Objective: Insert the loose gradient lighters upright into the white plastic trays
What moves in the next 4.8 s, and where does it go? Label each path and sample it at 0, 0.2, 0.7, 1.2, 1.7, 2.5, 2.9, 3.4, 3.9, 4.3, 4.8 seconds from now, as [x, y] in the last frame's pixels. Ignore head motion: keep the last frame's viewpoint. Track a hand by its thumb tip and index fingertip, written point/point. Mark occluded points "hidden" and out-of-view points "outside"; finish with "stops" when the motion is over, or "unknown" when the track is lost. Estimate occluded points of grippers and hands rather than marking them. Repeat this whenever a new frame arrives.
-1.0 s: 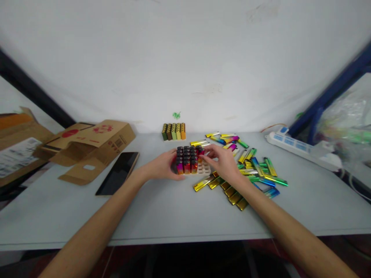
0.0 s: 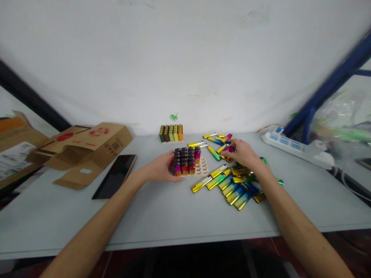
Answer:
magenta-gold gradient lighter: [228, 150] [228, 148] [222, 153] [219, 150] [220, 144] [219, 146] [209, 153] [199, 158] stops
right hand: [222, 152]/[227, 143] [223, 149]/[226, 138] [214, 147]/[217, 145] [217, 138]/[211, 143] [220, 134]/[213, 142] [220, 134]/[213, 148] [206, 151]/[208, 149] [199, 158]/[201, 156] [195, 161]/[200, 160] [208, 147]/[209, 150] [236, 145]/[225, 136]

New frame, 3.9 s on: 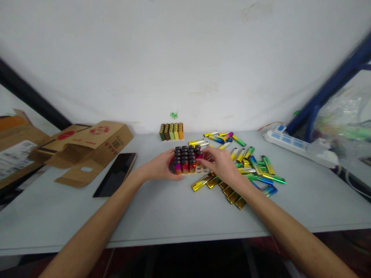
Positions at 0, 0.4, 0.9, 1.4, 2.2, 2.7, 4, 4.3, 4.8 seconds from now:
magenta-gold gradient lighter: hidden [227, 136] [227, 137] [231, 139] [219, 146] [218, 151] [207, 155] [202, 160] [200, 162]
right hand: [196, 160]/[200, 158] [209, 145]/[210, 148] [237, 143]/[226, 134] [230, 139]/[227, 137] [215, 142]/[214, 147] [212, 139]/[218, 154] [203, 154]/[204, 153] [200, 160]/[202, 155] [196, 164]/[202, 158]

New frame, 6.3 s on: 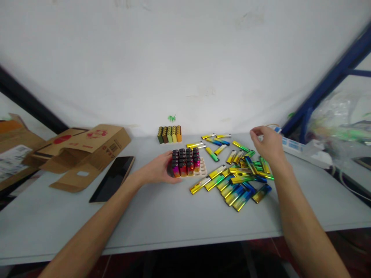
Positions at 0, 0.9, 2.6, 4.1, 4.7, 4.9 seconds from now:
green-gold gradient lighter: [241, 147] [235, 138] [226, 145] [199, 164] stops
right hand: [251, 133]/[249, 134] [236, 142]/[237, 138] [218, 137]/[225, 153] [199, 164]/[199, 157] [197, 163]/[201, 161] [213, 147]/[212, 146]

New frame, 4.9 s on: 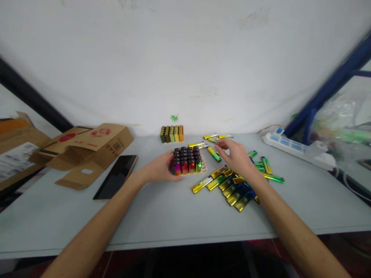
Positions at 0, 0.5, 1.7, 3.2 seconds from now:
silver-gold gradient lighter: hidden [222, 151] [230, 147] [232, 156]
right hand: [215, 147]/[214, 147] [224, 153]/[218, 150] [227, 145]/[230, 144] [249, 157]/[247, 156]

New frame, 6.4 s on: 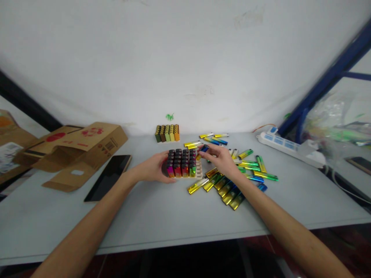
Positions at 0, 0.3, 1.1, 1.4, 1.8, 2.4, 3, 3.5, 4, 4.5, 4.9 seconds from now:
green-gold gradient lighter: [207, 154] [207, 154] [207, 154] [207, 154] [211, 154] [214, 147] [218, 149] [220, 147] [220, 147] [203, 153] [201, 157]
right hand: [198, 153]/[197, 152] [198, 156]/[198, 156] [207, 156]/[204, 155] [208, 153]/[209, 150] [212, 156]/[209, 150] [216, 146]/[212, 141] [216, 139]/[214, 143] [217, 136]/[219, 153] [219, 134]/[216, 151] [204, 152]/[205, 148] [202, 157]/[200, 151]

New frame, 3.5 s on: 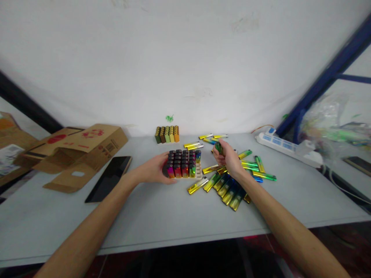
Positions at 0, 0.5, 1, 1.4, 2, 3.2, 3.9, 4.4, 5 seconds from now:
silver-gold gradient lighter: hidden hidden hidden hidden [229, 155] [215, 153] [218, 151] [220, 148] [204, 159]
green-gold gradient lighter: [219, 148] [219, 148] [202, 154] [200, 157] stops
right hand: [216, 137]/[219, 153] [218, 135]/[215, 152] [203, 153]/[205, 149] [202, 157]/[199, 152] [199, 160]/[200, 161] [214, 151]/[212, 152] [211, 144]/[222, 159] [210, 144]/[218, 155] [202, 158]/[202, 152]

